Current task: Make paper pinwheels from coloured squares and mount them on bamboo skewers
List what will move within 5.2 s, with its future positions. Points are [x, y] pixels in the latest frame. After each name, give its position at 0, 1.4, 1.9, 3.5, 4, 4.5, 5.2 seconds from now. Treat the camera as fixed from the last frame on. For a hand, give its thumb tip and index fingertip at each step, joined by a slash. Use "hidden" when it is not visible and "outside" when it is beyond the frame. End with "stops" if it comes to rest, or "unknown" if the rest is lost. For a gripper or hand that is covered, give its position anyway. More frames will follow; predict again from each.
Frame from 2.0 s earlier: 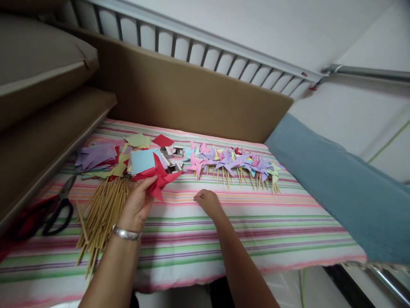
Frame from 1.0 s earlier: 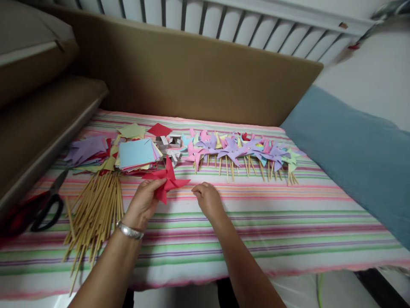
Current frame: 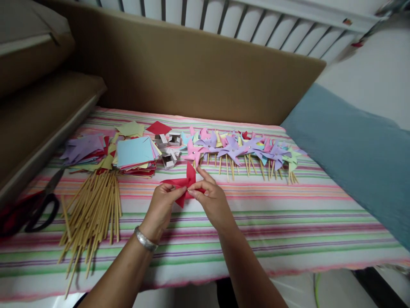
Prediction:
red paper pinwheel: [186, 186] [189, 189] [190, 190] [168, 175] [160, 188] [141, 191] [199, 197]
bamboo skewer: hidden hidden hidden hidden hidden [157, 213] [204, 183]
left hand: [189, 187]/[185, 189] [192, 190]/[189, 194] [194, 191]/[190, 196] [164, 177]/[165, 173] [154, 189]/[157, 180] [135, 186]/[138, 181] [196, 195]/[201, 196]
right hand: [191, 190]/[188, 190] [192, 191]/[193, 193] [193, 191]/[195, 193] [183, 187]/[185, 178] unknown

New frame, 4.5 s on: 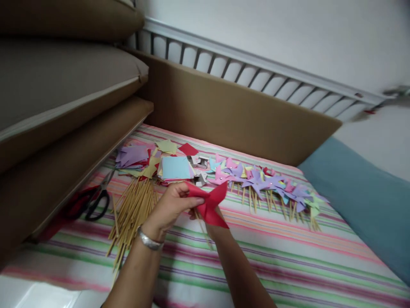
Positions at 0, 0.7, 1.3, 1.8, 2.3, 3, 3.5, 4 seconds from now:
red paper pinwheel: [209, 204] [250, 221] [248, 219] [248, 220] [247, 219] stops
bamboo skewer: [202, 228] [253, 210] [255, 214] [257, 217] [256, 217] [256, 217] [248, 211] [247, 211]
left hand: [206, 200]/[205, 196] [243, 219]/[248, 221] [243, 215]/[249, 216] [239, 215]/[245, 215] [238, 214]/[245, 215] [238, 211]/[243, 214] stops
right hand: [200, 197]/[196, 200] [249, 211]/[246, 210] [251, 211]/[244, 212] [250, 213]/[243, 211] [249, 213]/[242, 212] [248, 213]/[241, 211] [247, 217]/[241, 210] [248, 219]/[241, 210]

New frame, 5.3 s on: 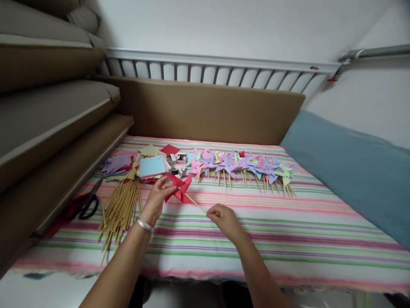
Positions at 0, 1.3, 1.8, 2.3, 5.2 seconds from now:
red paper pinwheel: [180, 187] [288, 170] [287, 173] stops
bamboo skewer: [197, 204] [292, 190] [294, 197] stops
left hand: [176, 185]/[171, 177] [175, 223]/[176, 217] [176, 225]/[182, 222] [175, 228]/[180, 224] [154, 165]/[155, 164]
right hand: [210, 214]/[209, 217] [290, 199]/[292, 198] [295, 206]/[294, 207] [280, 215]/[282, 211] [189, 204]/[187, 202]

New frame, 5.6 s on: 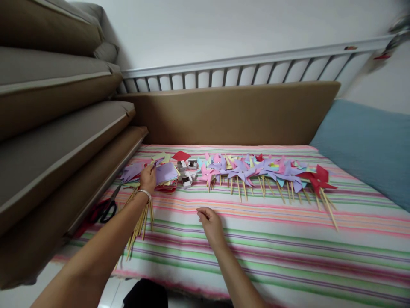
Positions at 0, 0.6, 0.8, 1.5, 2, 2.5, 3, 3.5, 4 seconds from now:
light blue paper square: [158, 162] [196, 211] [190, 211] [191, 216] [217, 224] [223, 225] [223, 223] [223, 216] [212, 217]
left hand: [156, 166]/[159, 165] [194, 228]/[196, 209] [180, 209]/[177, 200] [187, 218]/[186, 209] [200, 219]/[198, 210] [207, 223]/[208, 216] [208, 224]/[208, 217] [207, 218]/[207, 218] [196, 209]/[202, 215]
right hand: [199, 212]/[197, 210] [200, 215]/[198, 205] [198, 215]/[195, 205] [197, 215]/[197, 206] [224, 224]/[223, 211] [230, 236]/[229, 223] [228, 242]/[226, 226] [236, 228]/[231, 230] [224, 225]/[214, 226]

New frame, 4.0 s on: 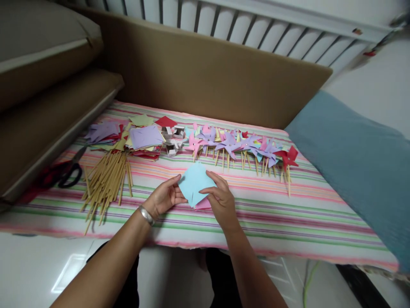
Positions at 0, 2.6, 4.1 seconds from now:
light blue paper square: [196, 184] [127, 181] outside
scissors with dark blue handles: [70, 169] [108, 189] outside
left hand: [181, 176]/[186, 182] [128, 182]/[135, 181] unknown
right hand: [209, 191]/[199, 192] [81, 197]/[96, 180] unknown

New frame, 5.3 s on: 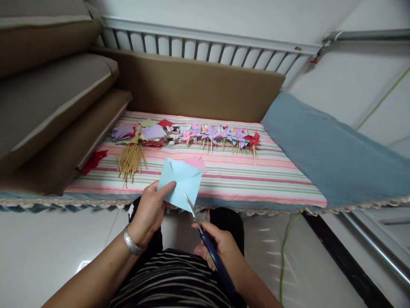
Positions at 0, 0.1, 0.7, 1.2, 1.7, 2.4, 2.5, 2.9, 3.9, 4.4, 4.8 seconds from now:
scissors with dark blue handles: [204, 234] [205, 234] [207, 238] [210, 193] [222, 192] [197, 238] [198, 238] [200, 238] [199, 231] [199, 232] [214, 212]
right hand: [192, 248]/[190, 228] [193, 248]/[191, 229] [205, 250]/[198, 227] [197, 193]/[207, 181] [205, 195]/[211, 176] [187, 245]/[184, 235] [187, 245]/[185, 235] [189, 245]/[187, 234] [183, 239]/[185, 221] [187, 239]/[185, 223] [198, 215]/[206, 199]

